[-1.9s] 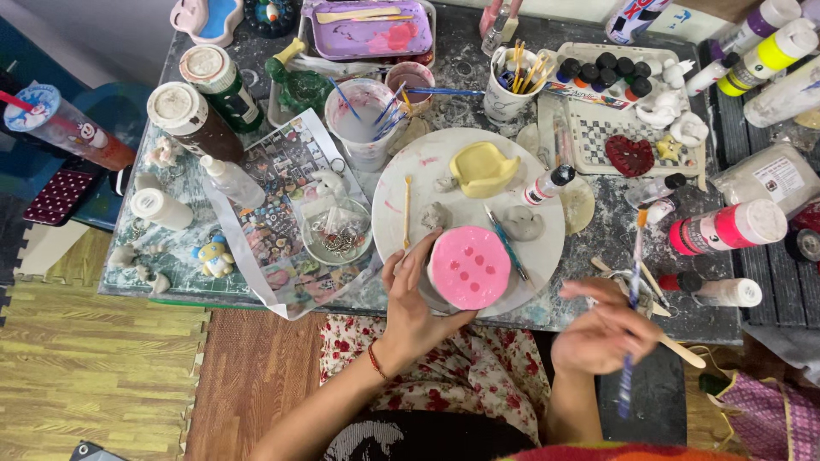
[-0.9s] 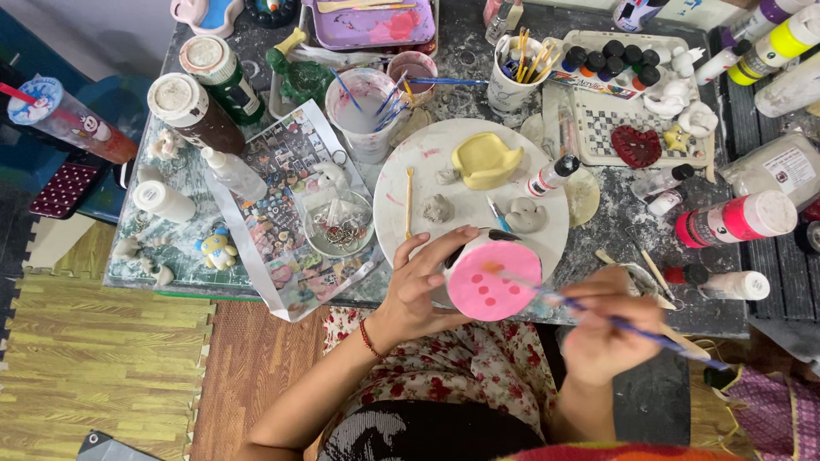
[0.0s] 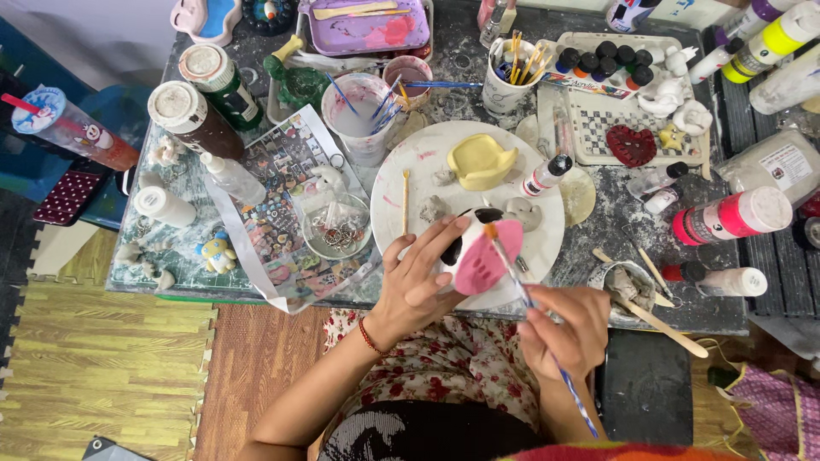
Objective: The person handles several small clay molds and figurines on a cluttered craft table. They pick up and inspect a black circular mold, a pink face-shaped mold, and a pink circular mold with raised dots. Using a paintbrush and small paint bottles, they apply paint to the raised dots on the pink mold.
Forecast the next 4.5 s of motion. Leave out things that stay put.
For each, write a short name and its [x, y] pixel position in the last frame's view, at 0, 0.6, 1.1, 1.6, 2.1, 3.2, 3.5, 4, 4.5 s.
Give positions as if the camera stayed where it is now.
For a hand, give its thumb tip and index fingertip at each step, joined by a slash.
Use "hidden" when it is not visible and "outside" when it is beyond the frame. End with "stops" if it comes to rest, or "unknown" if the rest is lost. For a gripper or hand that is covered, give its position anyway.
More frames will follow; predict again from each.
pink-topped cow-pattern clay pot: [482, 254] [477, 253] [478, 265] [471, 256] [478, 237] [405, 213] [392, 221] [235, 220] [76, 224]
blue patterned paintbrush: [538, 327] [600, 337] [624, 275] [609, 301] [555, 347] [542, 208] [539, 178] [382, 218] [271, 217]
small black-capped paint bottle: [546, 175] [546, 175] [546, 175] [546, 175] [546, 175] [546, 175] [536, 179] [379, 191] [258, 232]
left hand: [480, 284]/[451, 270] [478, 295]/[438, 244] [480, 307]/[420, 259] [482, 307]/[408, 221] [483, 289]/[422, 205] [425, 263]/[337, 199] [415, 269]/[324, 212] [276, 267]/[139, 249] [138, 248]/outside
right hand: [512, 332]/[528, 318] [591, 321]/[591, 317] [649, 266]/[632, 271] [636, 301]/[612, 303] [557, 352]/[567, 343] [584, 194]/[593, 167] [519, 185]/[551, 155] [372, 219]/[380, 174] [255, 253]/[234, 216]

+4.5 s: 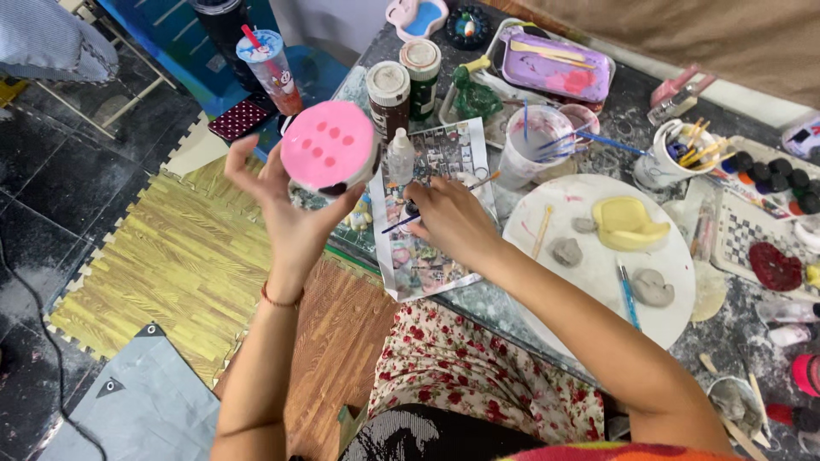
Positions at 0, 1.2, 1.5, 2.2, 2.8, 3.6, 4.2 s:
pink-topped cow-pattern clay pot: [331, 150] [379, 42] stops
blue patterned paintbrush: [438, 205] outside outside [547, 72] [505, 86] stops
small black-capped paint bottle: [411, 211] [410, 220] [410, 220] [410, 220] [402, 217] [399, 208] [412, 191]
left hand: [358, 187]/[261, 141] [390, 67]/[344, 14] [397, 75]/[352, 17] [348, 50]/outside [412, 228]/[404, 189] [414, 220]/[393, 187] [404, 220]/[387, 186]
right hand: [410, 229]/[411, 191] outside outside [535, 65]/[546, 62] [418, 213]/[404, 190] [397, 205]/[418, 193] [408, 194]/[429, 176]

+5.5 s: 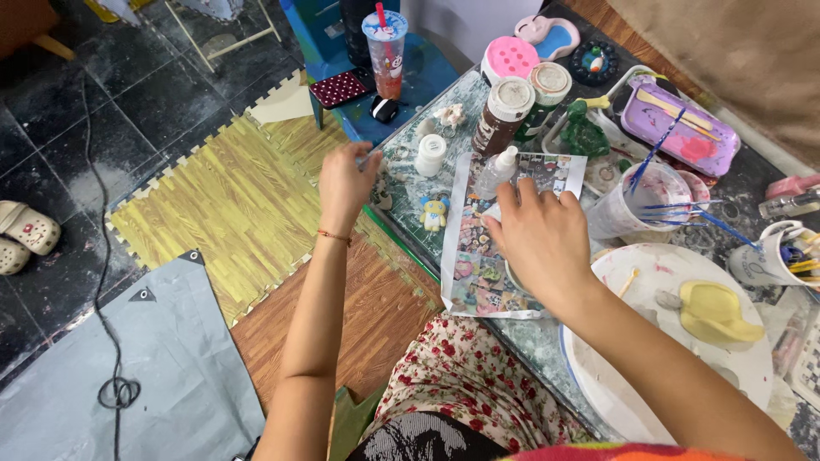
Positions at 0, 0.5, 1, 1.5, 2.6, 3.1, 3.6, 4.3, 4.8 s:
small white plastic bottle: [429, 154] [433, 155] [476, 82] [481, 90] stops
rounded gray clay piece: [427, 128] hidden hidden hidden [497, 203] [563, 270] [620, 358] [691, 395] [678, 373]
left hand: [382, 152]/[373, 145] [440, 173]/[438, 132] [476, 95]/[481, 63] [451, 113]/[446, 78] [504, 223]/[491, 165] [550, 291]/[562, 243] [601, 359]/[623, 324] [663, 398]/[680, 362] [657, 378]/[669, 339]
right hand: [489, 220]/[512, 200] [501, 198]/[520, 175] [511, 157]/[524, 139] [484, 149]/[490, 134] [513, 218]/[508, 199] [573, 278]/[579, 250] [730, 381]/[735, 353] [812, 422]/outside [817, 421]/outside

